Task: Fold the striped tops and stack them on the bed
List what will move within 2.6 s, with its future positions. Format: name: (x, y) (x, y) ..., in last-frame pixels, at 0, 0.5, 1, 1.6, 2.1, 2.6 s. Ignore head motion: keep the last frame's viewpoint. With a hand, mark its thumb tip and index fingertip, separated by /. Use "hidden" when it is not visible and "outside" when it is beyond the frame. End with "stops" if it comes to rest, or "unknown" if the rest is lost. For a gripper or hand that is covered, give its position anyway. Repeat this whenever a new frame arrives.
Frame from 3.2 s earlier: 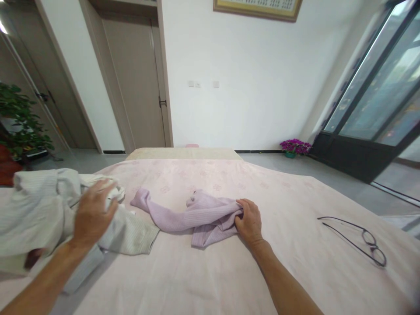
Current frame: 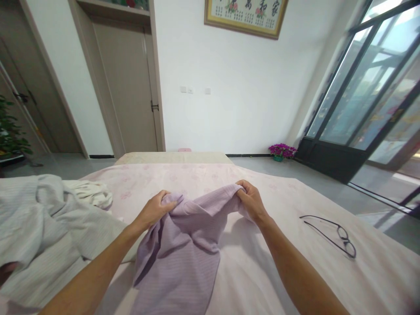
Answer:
lilac striped long-sleeve top: (187, 249) (198, 237) (207, 231) (201, 220) (205, 217) (206, 215)
right hand: (237, 189)/(237, 191) (271, 177)/(271, 183) (239, 176)/(243, 181) (233, 178)/(235, 179) (255, 207)/(257, 207) (262, 187)/(264, 184)

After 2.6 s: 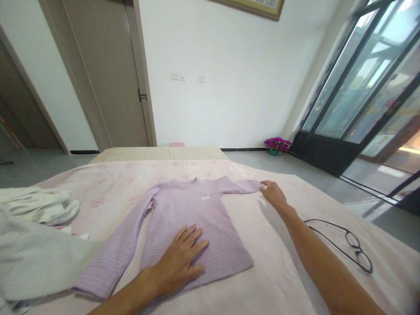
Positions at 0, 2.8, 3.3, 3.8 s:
lilac striped long-sleeve top: (196, 226) (199, 236) (198, 241) (200, 236)
left hand: (203, 273)/(210, 245) (190, 227)/(193, 214) stops
right hand: (262, 188)/(264, 184) (238, 190)/(242, 184) (226, 199)/(229, 192) (267, 192)/(271, 191)

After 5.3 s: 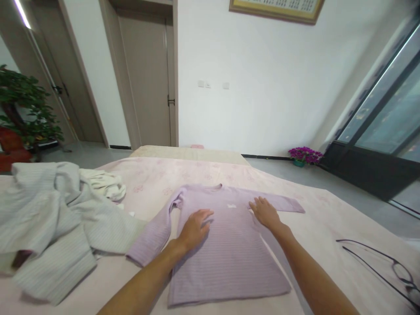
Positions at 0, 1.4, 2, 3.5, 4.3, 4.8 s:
lilac striped long-sleeve top: (223, 238) (212, 237) (212, 238) (217, 239) (219, 243) (214, 237)
left hand: (206, 223)/(213, 213) (126, 195)/(125, 195) unknown
right hand: (252, 208)/(250, 204) (233, 219)/(234, 209) (233, 219)/(234, 209) (236, 222)/(237, 210) (238, 224)/(239, 213) (225, 206)/(226, 198)

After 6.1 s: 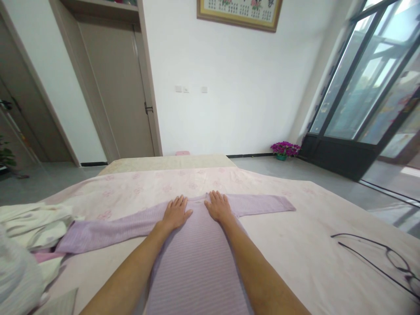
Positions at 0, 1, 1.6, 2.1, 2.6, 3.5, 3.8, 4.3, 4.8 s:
left hand: (191, 209)/(186, 199) (179, 211)/(174, 202) (175, 213)/(172, 203) (174, 210)/(172, 204) (167, 205)/(168, 205) (170, 219)/(174, 218) (173, 216)/(173, 219) (174, 217)/(175, 217) (176, 215)/(177, 216)
right hand: (206, 201)/(211, 193) (211, 198)/(217, 192) (203, 211)/(211, 201) (212, 208)/(218, 198) stops

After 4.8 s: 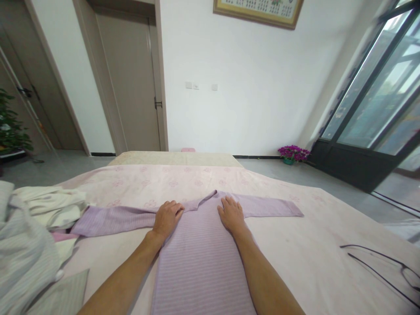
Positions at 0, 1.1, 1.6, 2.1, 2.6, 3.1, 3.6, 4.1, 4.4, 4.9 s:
lilac striped long-sleeve top: (203, 249) (203, 249) (203, 250) (203, 248) (203, 249) (202, 254) (201, 257) stops
left hand: (182, 210)/(183, 212) (177, 205)/(177, 207) (177, 205)/(177, 206) (186, 213)/(190, 207) (188, 215)/(188, 202) (175, 214)/(177, 203) (145, 222)/(143, 215) (137, 220)/(136, 221) (186, 226)/(185, 215) (187, 236)/(182, 218)

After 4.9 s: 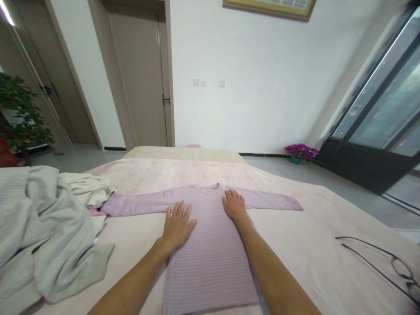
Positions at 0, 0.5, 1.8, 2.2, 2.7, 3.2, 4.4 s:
lilac striped long-sleeve top: (209, 240) (209, 240) (210, 237) (209, 239) (212, 243) (210, 244) (228, 240)
left hand: (195, 220)/(191, 206) (195, 220)/(191, 206) (116, 203)/(118, 195) (132, 194)/(125, 181) (189, 234)/(189, 214) (167, 279)/(165, 279) (195, 203)/(195, 200)
right hand: (225, 198)/(226, 191) (227, 209)/(230, 200) (230, 225)/(231, 213) (231, 225)/(230, 215) (191, 219)/(192, 218) (199, 193)/(199, 190) (239, 176)/(232, 171)

